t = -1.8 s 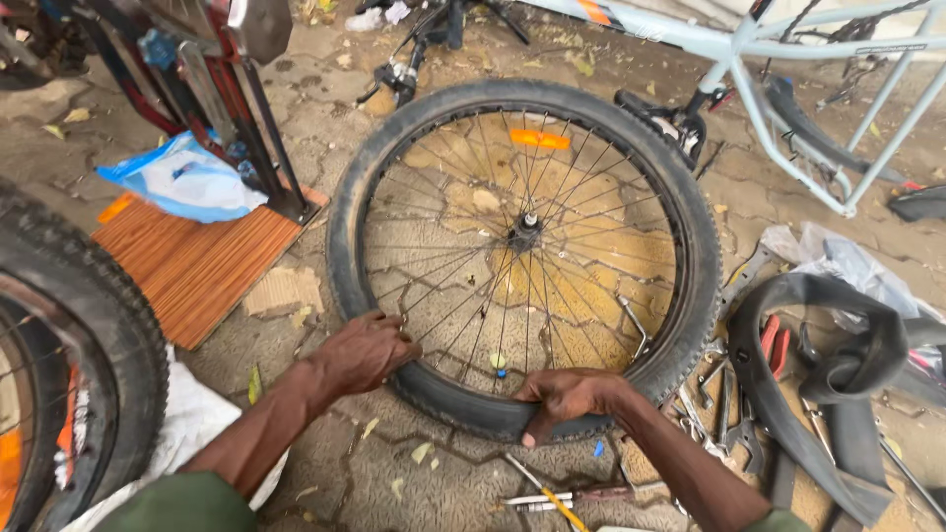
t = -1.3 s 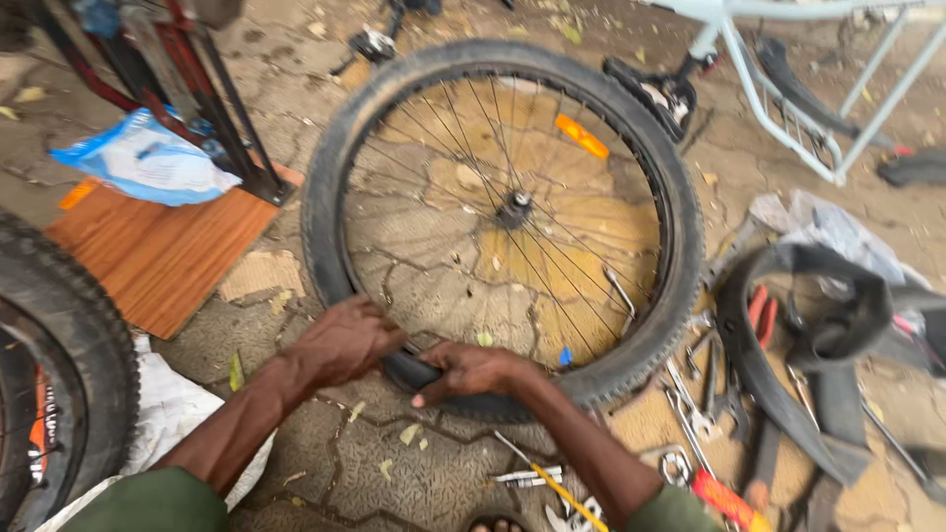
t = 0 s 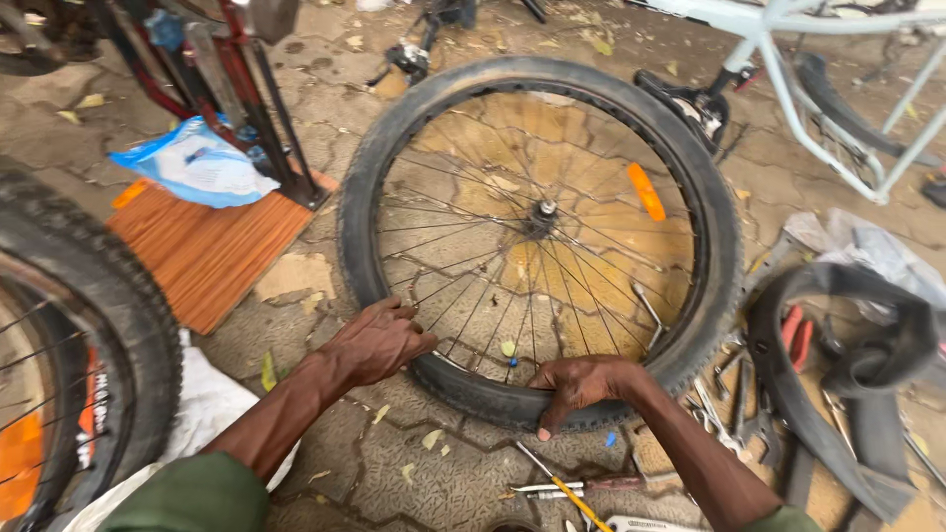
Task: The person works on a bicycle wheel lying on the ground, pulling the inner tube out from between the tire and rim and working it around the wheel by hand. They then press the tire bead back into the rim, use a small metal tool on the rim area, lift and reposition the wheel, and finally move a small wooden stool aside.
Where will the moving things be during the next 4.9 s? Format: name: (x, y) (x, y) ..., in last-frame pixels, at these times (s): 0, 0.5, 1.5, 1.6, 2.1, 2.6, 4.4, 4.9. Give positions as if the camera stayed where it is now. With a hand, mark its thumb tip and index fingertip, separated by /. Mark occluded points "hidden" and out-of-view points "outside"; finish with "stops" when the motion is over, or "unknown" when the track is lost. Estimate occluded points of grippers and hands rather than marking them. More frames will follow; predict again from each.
bicycle wheel with black tire and orange reflector: (540, 233) (522, 233) (556, 242) (568, 238) (564, 239) (543, 239) stops
black rubber inner tube: (865, 362) (865, 362) (865, 362) (865, 362) outside (524, 359) (600, 349) (561, 382)
left hand: (409, 356)/(427, 342) (438, 413)/(444, 386) (529, 445)/(512, 392) (589, 431)/(573, 369) (626, 427)/(615, 376) (379, 243)/(453, 232) (475, 305)/(469, 245) unknown
right hand: (541, 439)/(540, 426) (461, 426)/(464, 415) (859, 386)/(864, 376) (909, 390)/outside outside (631, 224)/(610, 169) unknown

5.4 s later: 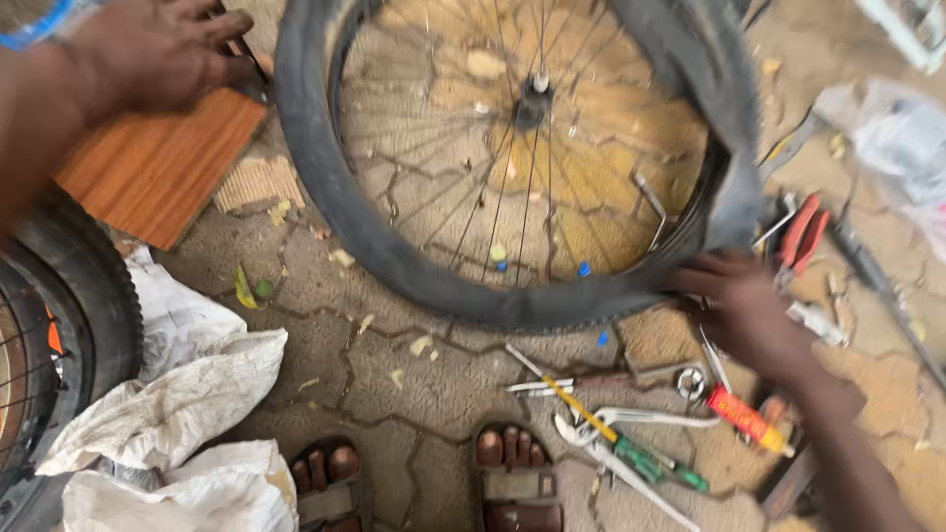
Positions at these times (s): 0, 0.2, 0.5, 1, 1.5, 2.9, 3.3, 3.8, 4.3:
bicycle wheel with black tire and orange reflector: (529, 111) (529, 111) (524, 159) (501, 184) (495, 167) (495, 167) (495, 167) (519, 167) (521, 157)
black rubber inner tube: (517, 307) (508, 304) (505, 294) (500, 280) (457, 282) (508, 291) (500, 286) (512, 287) (400, 247)
right hand: (683, 300)/(672, 273) (639, 323)/(627, 286) (716, 280)/(741, 262) (703, 271)/(722, 249) (600, 316)/(611, 301) (633, 284)/(689, 246) (549, 340)/(529, 296) (562, 319)/(532, 286) (527, 357)/(536, 303)

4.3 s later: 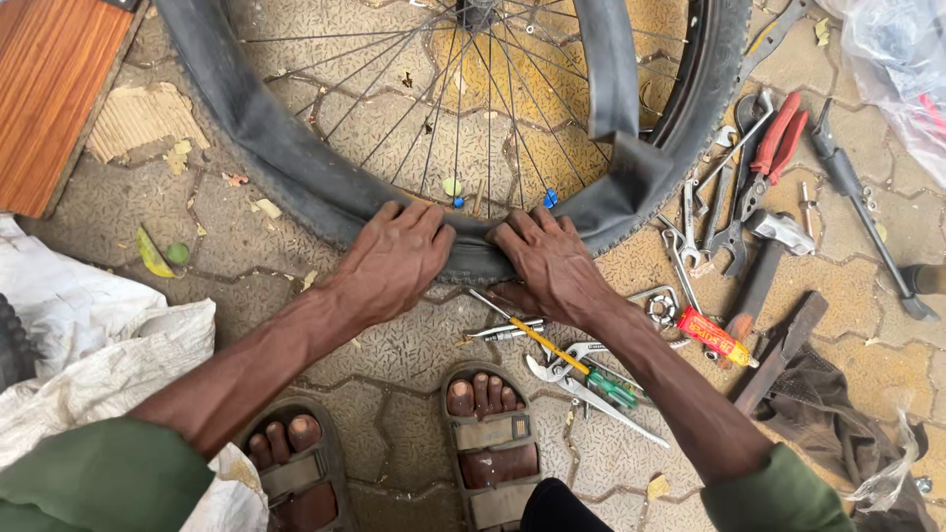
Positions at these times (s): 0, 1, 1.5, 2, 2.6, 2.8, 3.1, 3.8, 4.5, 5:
bicycle wheel with black tire and orange reflector: (470, 59) (463, 116) (465, 120) (460, 119) (462, 119) (465, 115) (461, 119) (459, 114) (457, 78) (440, 93)
black rubber inner tube: (333, 185) (328, 166) (323, 170) (324, 174) (326, 171) (331, 165) (329, 168) (319, 154) (321, 140) (310, 134)
left hand: (425, 274)/(432, 238) (441, 291)/(464, 231) (434, 287)/(444, 259) (432, 286)/(447, 263) (464, 296)/(456, 218) (466, 297)/(451, 233) (465, 295)/(450, 238) (452, 284)/(453, 237) (443, 280)/(452, 224) (442, 289)/(455, 225)
right hand: (493, 296)/(499, 236) (477, 307)/(491, 264) (476, 299)/(489, 272) (478, 300)/(491, 282) (480, 294)/(490, 275) (480, 293)/(490, 275) (477, 294)/(488, 276) (478, 291)/(488, 269) (473, 282)/(487, 260) (473, 292)/(483, 223)

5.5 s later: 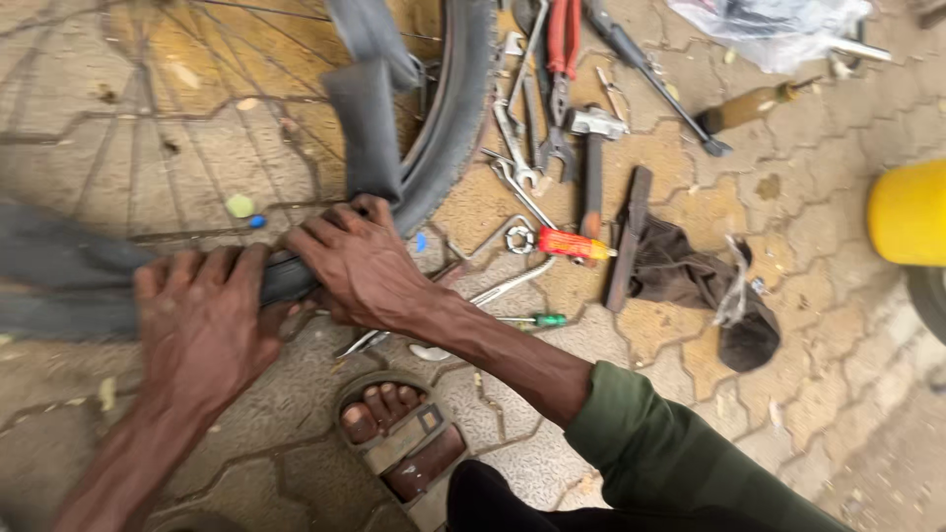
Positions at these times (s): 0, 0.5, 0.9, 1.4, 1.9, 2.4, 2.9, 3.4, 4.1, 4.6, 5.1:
bicycle wheel with black tire and orange reflector: (192, 103) (155, 44) (170, 53) (149, 80) (175, 71) (158, 27) (156, 28) outside (134, 3) outside outside
black rubber inner tube: (74, 251) outside outside outside (347, 135) outside outside outside outside outside outside
left hand: (289, 311)/(258, 249) (294, 316)/(254, 246) (266, 314)/(253, 245) (263, 327)/(232, 256) (285, 331)/(237, 254) (292, 306)/(228, 233) (275, 308)/(220, 236) (280, 310)/(213, 243) (294, 305)/(202, 229) stops
right hand: (323, 296)/(299, 235) (317, 313)/(290, 232) (296, 299)/(296, 240) (338, 297)/(315, 243) (611, 228)/(611, 218) (495, 156)/(489, 140) (248, 211)/(232, 212) (245, 210)/(232, 211) (227, 206)/(248, 197) (208, 165)/(200, 144) (227, 214)/(216, 180)

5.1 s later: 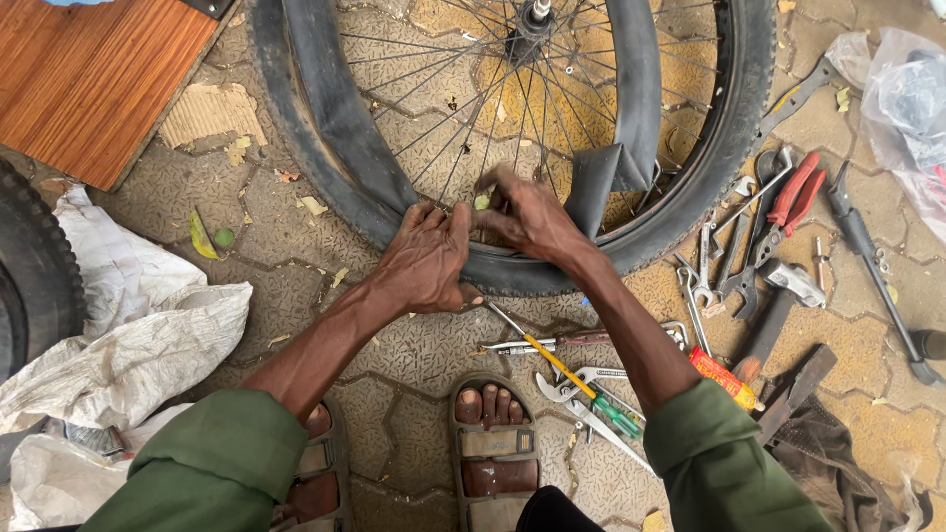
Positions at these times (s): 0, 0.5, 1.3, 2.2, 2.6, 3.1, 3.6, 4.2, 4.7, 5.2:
black rubber inner tube: (352, 136) (349, 131) (337, 106) (332, 101) (335, 110) (341, 126) (349, 139) (345, 134) stops
left hand: (480, 299)/(459, 221) (479, 302)/(463, 189) (475, 306)/(467, 186) (475, 307)/(468, 185) (474, 304)/(460, 189) (478, 306)/(462, 185) (481, 305)/(467, 187) stops
right hand: (477, 217)/(483, 193) (474, 225)/(479, 221) (470, 234)/(495, 234) (468, 230)/(484, 231) (469, 232)/(483, 221) (487, 188)/(487, 180) (477, 219)/(485, 194) (470, 237)/(474, 201) (482, 235)/(479, 196) (481, 232)/(482, 197)

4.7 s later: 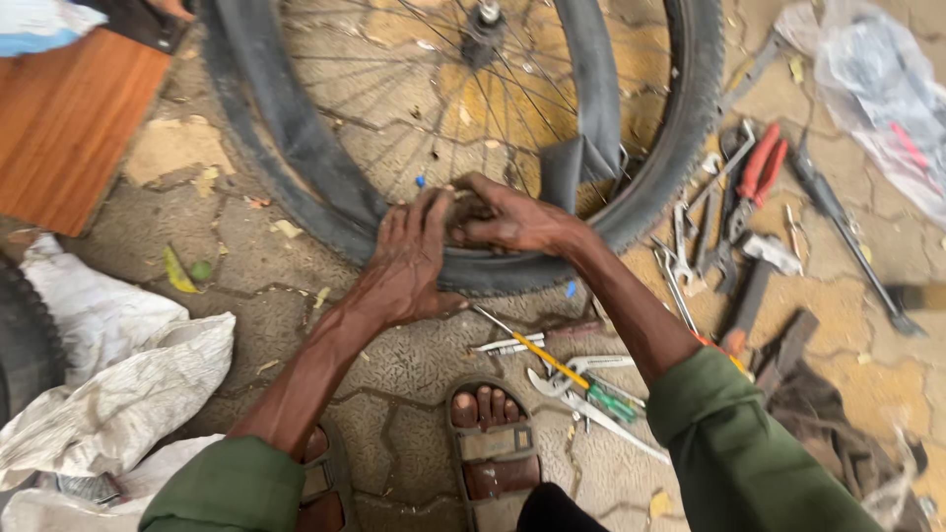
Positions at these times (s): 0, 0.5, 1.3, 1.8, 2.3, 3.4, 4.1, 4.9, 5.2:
left hand: (466, 306)/(444, 189) (467, 306)/(445, 189) (466, 306)/(445, 191) (467, 309)/(446, 190) (467, 308)/(445, 191) (457, 284)/(442, 225) (455, 292)/(442, 223) stops
right hand: (459, 236)/(453, 198) (458, 233)/(456, 199) (460, 237)/(453, 196) (456, 238)/(457, 199) (454, 218)/(455, 194) (464, 236)/(452, 194) (454, 240)/(449, 193) (458, 241)/(447, 190) (463, 240)/(448, 192)

